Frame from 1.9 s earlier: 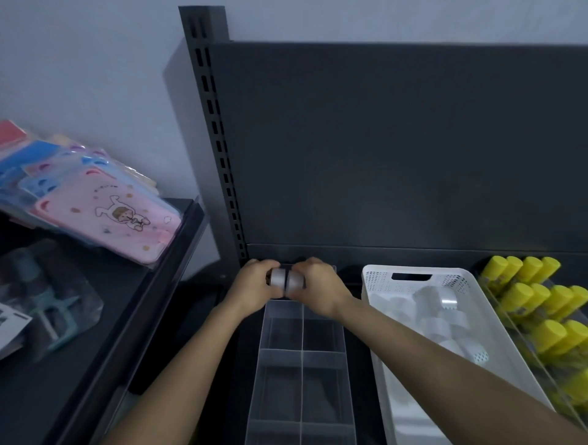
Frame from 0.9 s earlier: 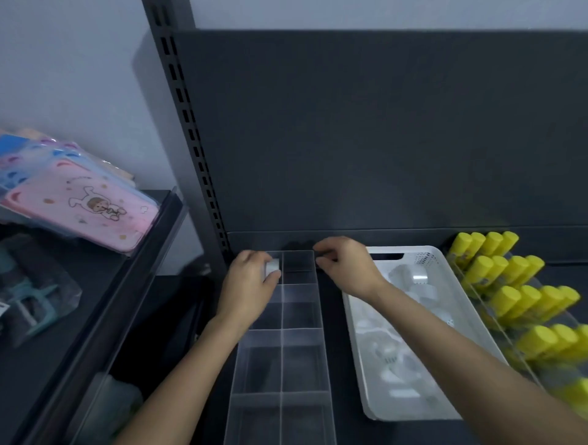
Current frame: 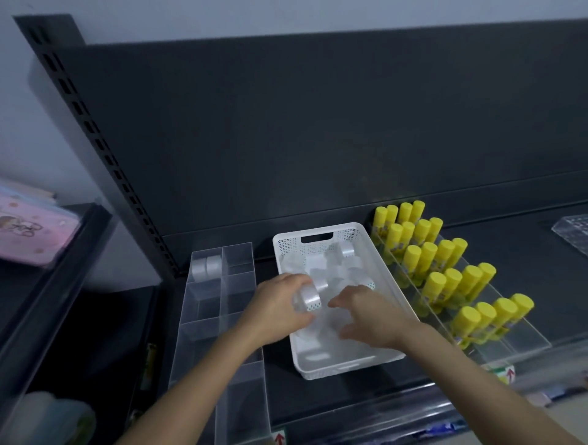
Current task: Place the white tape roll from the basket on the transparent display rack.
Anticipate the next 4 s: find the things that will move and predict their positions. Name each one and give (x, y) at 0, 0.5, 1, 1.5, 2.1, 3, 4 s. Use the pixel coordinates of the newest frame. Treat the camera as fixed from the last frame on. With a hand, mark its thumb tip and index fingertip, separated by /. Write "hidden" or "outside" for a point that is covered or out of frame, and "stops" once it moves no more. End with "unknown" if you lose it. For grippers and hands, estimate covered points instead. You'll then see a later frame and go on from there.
white tape roll: (309, 297) (253, 274) (228, 248) (230, 263) stops
white tape roll: hidden hidden (258, 245) (245, 260) stops
left hand: (316, 309)/(314, 277) (266, 281)/(257, 258) (235, 257)/(226, 238) (227, 260)/(229, 246) (226, 260)/(230, 252) (316, 323)/(311, 316) (256, 285)/(251, 257)
right hand: (336, 326)/(325, 297) (319, 307)/(315, 278) (249, 250)/(257, 239) (242, 259)/(245, 254) (256, 248)/(251, 242) (329, 313)/(330, 303) (275, 263)/(274, 258)

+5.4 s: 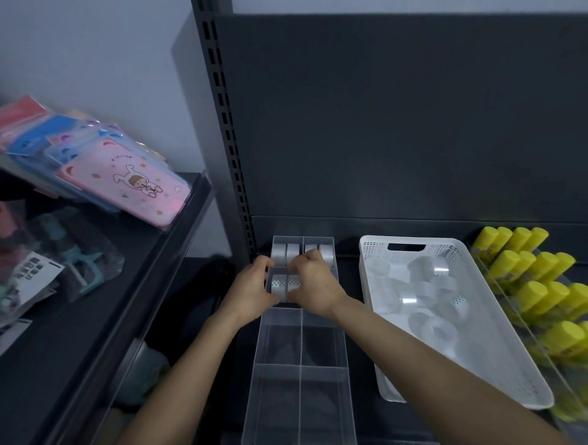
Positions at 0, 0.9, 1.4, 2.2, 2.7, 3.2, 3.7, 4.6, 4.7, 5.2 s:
white tape roll: hidden (394, 300) (412, 298) (343, 270) (314, 282) (315, 286) stops
white tape roll: hidden hidden hidden (373, 276) (330, 279) (324, 287) stops
white tape roll: hidden hidden hidden hidden hidden hidden hidden hidden (427, 293) (389, 279)
white tape roll: hidden hidden hidden hidden hidden hidden hidden (447, 345) (454, 339) (421, 309)
left hand: (278, 298)/(275, 264) (395, 303)/(394, 277) (406, 305)/(401, 288) (344, 283)/(349, 255) (317, 294)/(319, 259) (315, 293)/(315, 274) (337, 288)/(337, 263) (423, 296)/(413, 291) (423, 298)/(414, 290) (401, 302)/(378, 278)
right hand: (291, 289)/(289, 266) (444, 315)/(436, 298) (448, 339)/(433, 325) (364, 284)/(371, 264) (330, 289)/(333, 279) (329, 287)/(327, 264) (365, 282)/(362, 262) (437, 333)/(437, 323) (439, 324)/(453, 331) (410, 309)/(414, 295)

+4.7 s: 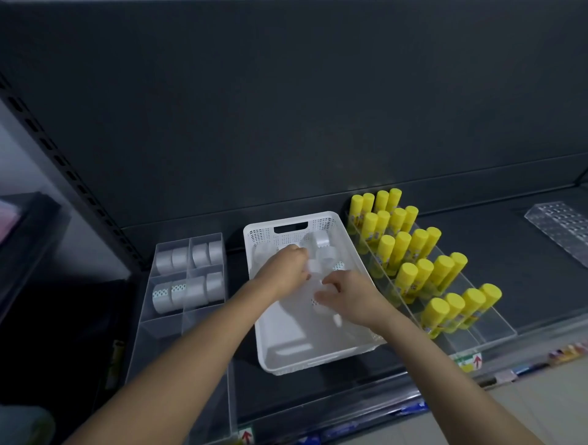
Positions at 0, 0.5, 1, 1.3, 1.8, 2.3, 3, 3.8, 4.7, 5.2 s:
white tape roll: (312, 266) (256, 264) (186, 323) (191, 325) (199, 332) hidden hidden (196, 332) stops
white tape roll: (323, 303) (279, 284) (204, 321) (208, 324) (213, 329) (216, 334) stops
white tape roll: hidden hidden hidden hidden hidden hidden hidden (294, 307) (301, 310) (275, 285)
white tape roll: hidden hidden hidden hidden hidden hidden hidden (307, 313) (314, 313) (288, 289)
white tape roll: hidden hidden (326, 278) (326, 278) (326, 278) hidden hidden (326, 293) (329, 308) (306, 278)
left hand: (307, 272)/(300, 266) (266, 282)/(243, 264) (204, 345)/(203, 300) (208, 345)/(204, 298) (211, 342)/(205, 302) (236, 311)/(233, 288) (279, 281)/(276, 265) (290, 322)/(303, 291) (307, 329)/(309, 299) (287, 301)/(288, 265)
right hand: (315, 293)/(324, 295) (272, 287)/(277, 273) (202, 332)/(195, 303) (205, 331)/(205, 313) (212, 333)/(209, 306) (292, 280)/(288, 263) (339, 276)/(327, 270) (331, 297)/(323, 275) (331, 310)/(328, 291) (301, 292)/(300, 265)

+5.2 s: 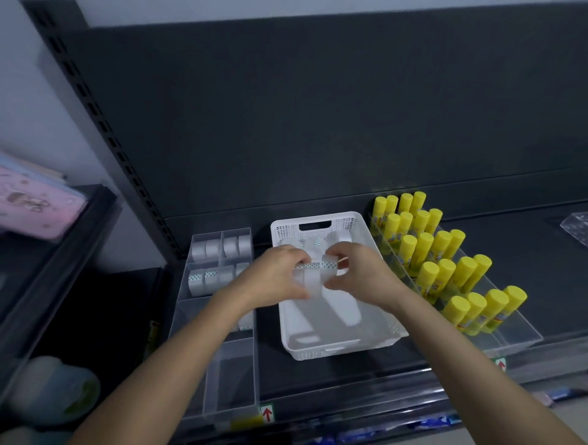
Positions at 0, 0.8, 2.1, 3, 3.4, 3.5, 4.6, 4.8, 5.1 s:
white tape roll: (300, 275) (190, 322) (186, 325) (184, 320) stops
white tape roll: (312, 276) (204, 321) stops
white tape roll: (329, 269) (224, 295) (206, 322) (175, 381) (180, 382) stops
white tape roll: (291, 249) (291, 249) (291, 249) (291, 249) (291, 249) (291, 248) (295, 242) (285, 240) (266, 250)
pair of white tape rolls: (328, 244) (328, 244) (328, 244) (328, 244) (328, 244) (328, 244) (320, 253) (317, 262) (315, 265)
left hand: (310, 290)/(312, 258) (202, 335)/(205, 297) (187, 305)/(176, 307) (164, 340)/(171, 332) (215, 293)/(215, 282) (239, 277)/(239, 267) (295, 252)/(286, 238) (300, 258)/(283, 229) (282, 256)/(273, 231)
right hand: (324, 282)/(324, 258) (221, 306)/(225, 282) (199, 332)/(202, 311) (174, 394)/(173, 339) (251, 295)/(252, 279) (274, 278)/(275, 265) (322, 261)/(317, 250) (326, 274)/(314, 257) (325, 263)/(325, 238)

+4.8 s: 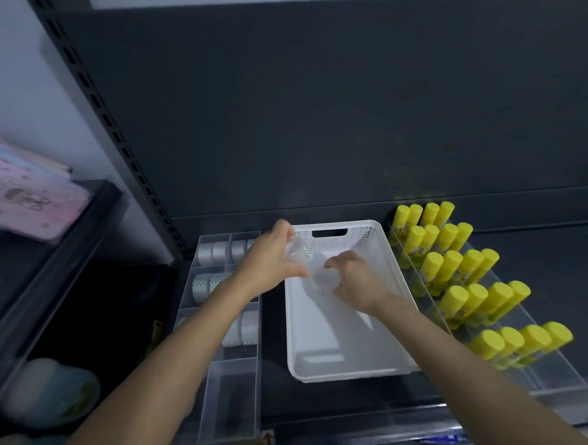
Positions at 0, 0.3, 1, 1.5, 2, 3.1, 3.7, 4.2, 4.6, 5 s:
white tape roll: (296, 250) (275, 260) (228, 289) (192, 335) (177, 392) (198, 395) stops
pair of white tape rolls: (329, 273) (326, 277) (316, 270) (274, 275) (226, 358) (225, 387) (234, 392) stops
left hand: (311, 271)/(295, 238) (292, 269)/(284, 239) (249, 308)/(232, 271) (211, 356)/(204, 307) (191, 418)/(195, 362) (191, 395)/(191, 349) (196, 372)/(197, 340) (296, 307)/(288, 269) (312, 309)/(290, 272) (295, 314)/(294, 307)
right hand: (338, 287)/(326, 267) (338, 276)/(339, 248) (316, 284)/(316, 256) (261, 282)/(276, 259) (209, 371)/(227, 338) (221, 422)/(222, 363) (224, 384)/(222, 345) (359, 291)/(368, 264) (388, 297)/(398, 273) (394, 303)/(396, 289)

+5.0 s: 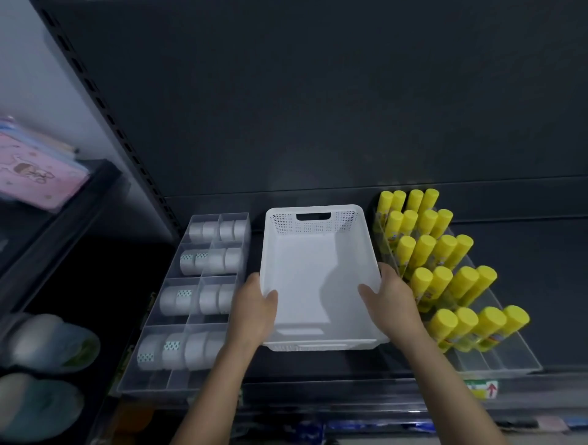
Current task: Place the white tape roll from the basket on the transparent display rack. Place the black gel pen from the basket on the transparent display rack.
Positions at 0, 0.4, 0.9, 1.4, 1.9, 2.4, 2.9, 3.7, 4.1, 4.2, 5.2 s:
white plastic basket: (320, 277) (317, 271) (334, 264) (568, 345) outside outside outside outside outside outside outside
left hand: (269, 288)/(269, 282) (259, 284)/(263, 284) (261, 276)/(269, 266) (441, 325)/(452, 313) outside outside outside outside outside outside outside
right hand: (363, 282)/(369, 270) (370, 277)/(369, 273) (423, 296)/(417, 307) outside outside unknown

